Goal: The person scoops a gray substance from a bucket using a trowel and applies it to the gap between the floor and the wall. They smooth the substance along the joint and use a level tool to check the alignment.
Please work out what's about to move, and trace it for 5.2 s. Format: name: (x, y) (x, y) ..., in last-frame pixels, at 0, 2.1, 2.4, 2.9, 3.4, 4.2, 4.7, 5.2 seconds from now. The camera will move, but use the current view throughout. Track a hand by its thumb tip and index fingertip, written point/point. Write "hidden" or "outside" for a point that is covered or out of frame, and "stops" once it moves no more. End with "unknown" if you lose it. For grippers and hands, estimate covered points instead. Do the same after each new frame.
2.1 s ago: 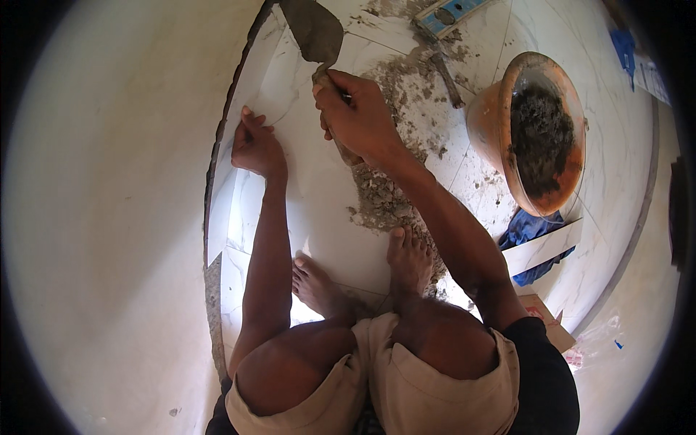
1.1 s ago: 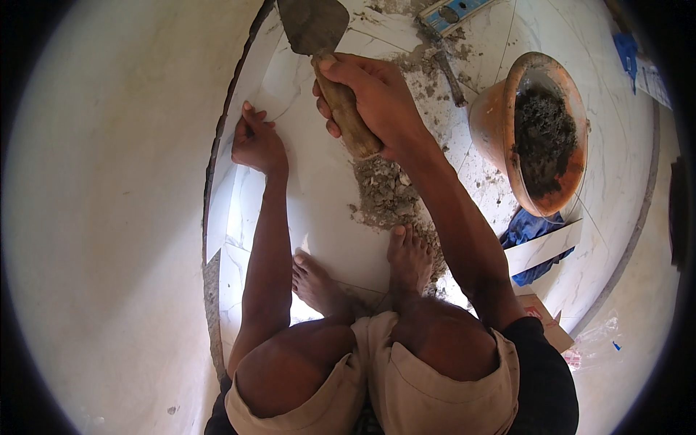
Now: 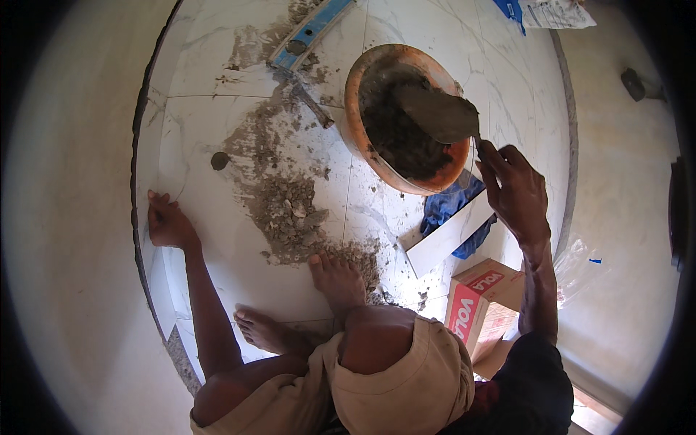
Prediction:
wooden-handled steel trowel: (454, 122) (432, 143) (440, 135) (270, 145) (199, 125) (175, 141) (173, 147) (169, 155)
right hand: (488, 168)/(484, 146) (467, 150)/(461, 137) (471, 158)/(470, 145) (313, 206)/(313, 179) (215, 163)/(214, 173) (218, 142)/(190, 163) (214, 147)/(187, 169) (209, 157)/(183, 177)

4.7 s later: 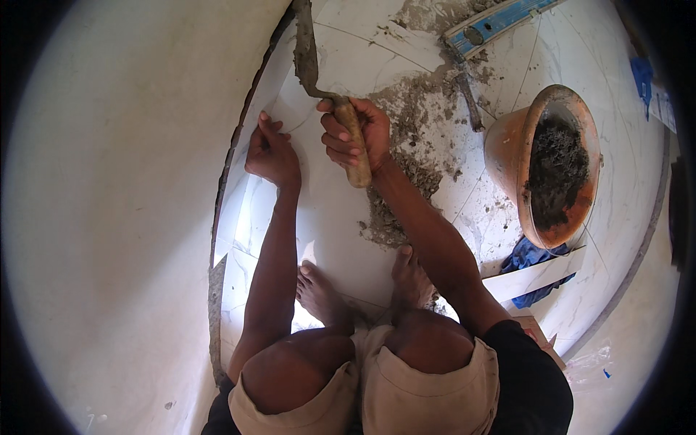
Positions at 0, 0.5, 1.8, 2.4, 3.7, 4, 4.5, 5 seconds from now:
wooden-handled steel trowel: (309, 76) (300, 83) (301, 90) (329, 110) (293, 160) (337, 108) (315, 60) (326, 89)
left hand: (266, 113)/(275, 120) (267, 113)/(274, 120) (266, 118)/(273, 122) (265, 114)/(270, 115) (266, 125)/(278, 129) (258, 116)/(268, 122) (232, 129)/(262, 132) (246, 154)/(271, 159)
right hand: (356, 97)/(319, 107) (345, 103)/(310, 113) (314, 108)/(293, 125) (343, 134)/(327, 155) (299, 188)/(296, 221) (343, 137)/(344, 179) (308, 83)/(294, 117) (311, 114)/(299, 159)

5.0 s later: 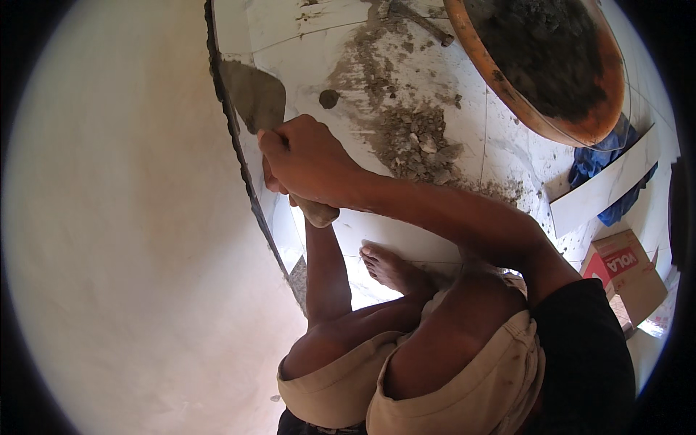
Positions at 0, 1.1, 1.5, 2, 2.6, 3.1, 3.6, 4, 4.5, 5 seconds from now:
wooden-handled steel trowel: (264, 113) (249, 106) (259, 127) (265, 118) (253, 102) (314, 64) (298, 85) (287, 50) outside outside
left hand: (276, 175)/(299, 169) (268, 158)/(286, 150) (279, 175)/(296, 165) (270, 142)/(284, 139) (272, 140)/(282, 137) (272, 139)/(283, 137) (279, 137)/(278, 137) (284, 134)/(269, 108) (244, 88)/(237, 55) (252, 97)/(241, 59)
right hand: (265, 138)/(279, 174) (252, 127)/(264, 158) (257, 153)/(271, 183) (287, 130)/(290, 154) (286, 91)/(276, 129) (328, 96)/(342, 97) (330, 94)/(329, 103) (312, 79)/(305, 76) (299, 29)/(305, 21) (283, 23)/(301, 11)

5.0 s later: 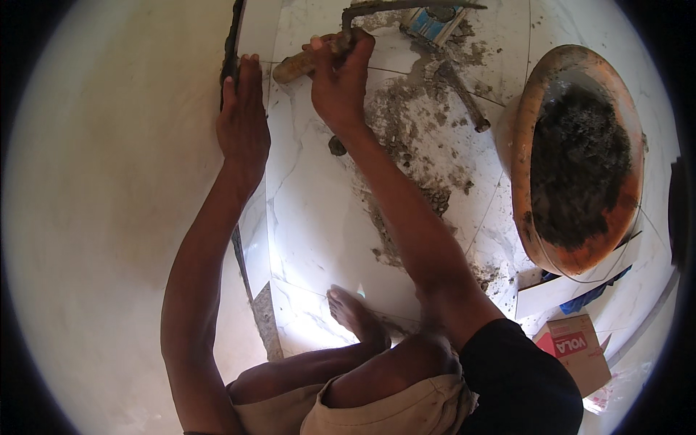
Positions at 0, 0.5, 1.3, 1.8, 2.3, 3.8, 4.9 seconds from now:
wooden-handled steel trowel: (352, 13) (340, 23) (348, 22) (377, 44) (397, 100) (388, 142) (393, 186)
left hand: (255, 110)/(256, 65) (255, 111)/(255, 67) (259, 111)/(257, 66) (270, 87)/(268, 55) (298, 62)/(294, 48) (534, 269)/(568, 236) (339, 156)/(330, 130)
right hand: (315, 44)/(339, 34) (302, 46)/(330, 38) (306, 50)/(335, 38) (340, 96)/(366, 75) (366, 157)/(391, 127) (374, 201)/(395, 177) (416, 205)/(419, 223)

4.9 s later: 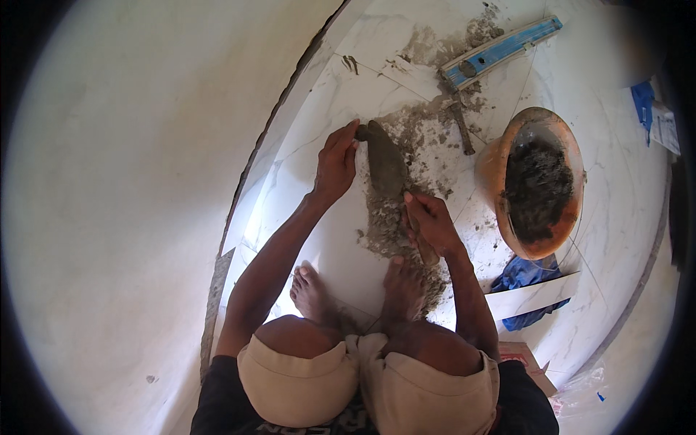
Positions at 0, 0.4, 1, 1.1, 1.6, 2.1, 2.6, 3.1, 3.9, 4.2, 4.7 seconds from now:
wooden-handled steel trowel: (391, 177) (374, 171) (525, 258) (530, 268) (562, 294) (527, 266) (511, 305) (530, 264) (607, 248) (609, 217) (592, 187)
left hand: (354, 143)/(358, 120) (345, 134)/(339, 112) (538, 208)/(567, 181) (544, 212)/(570, 191) (514, 240)/(516, 236) (513, 133)/(516, 83) (511, 123)/(506, 70) (532, 189)/(551, 159) (393, 213)/(388, 193) (303, 222)/(296, 210) (253, 243)/(254, 239)
right hand: (407, 195)/(404, 214) (391, 190)/(380, 204) (524, 294)/(514, 284) (529, 304)/(521, 292) (552, 325)/(541, 319) (523, 307)/(529, 298) (504, 341)/(509, 335) (521, 302)/(521, 291) (608, 305)/(614, 289) (601, 265)/(604, 250) (576, 232)/(577, 224)

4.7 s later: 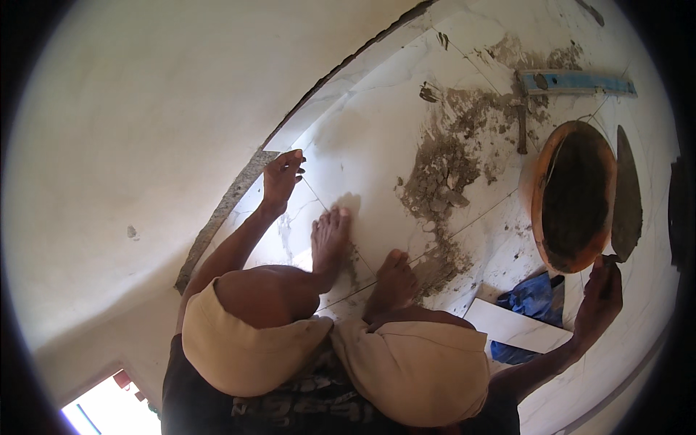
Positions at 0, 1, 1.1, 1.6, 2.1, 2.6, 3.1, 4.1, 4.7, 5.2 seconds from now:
wooden-handled steel trowel: (626, 223) (601, 291) (604, 291) (585, 288) (585, 247) (576, 229) (573, 229) (411, 85) (393, 61) (381, 66)
left hand: (301, 152)/(303, 154) (343, 143)/(348, 138) (349, 143)/(355, 138) (336, 135)/(341, 132) (304, 146)/(307, 142) (296, 148)/(299, 144) (295, 139)/(297, 137) (339, 111)/(337, 121) stops
right hand: (602, 261)/(604, 258) (604, 351)/(609, 348) (607, 351)/(612, 349) (589, 335)/(595, 327) (590, 294)/(593, 289) (592, 271)/(597, 254) (590, 264)/(594, 257) (449, 110)/(455, 100) (423, 84)/(437, 76) (410, 88)/(429, 94)

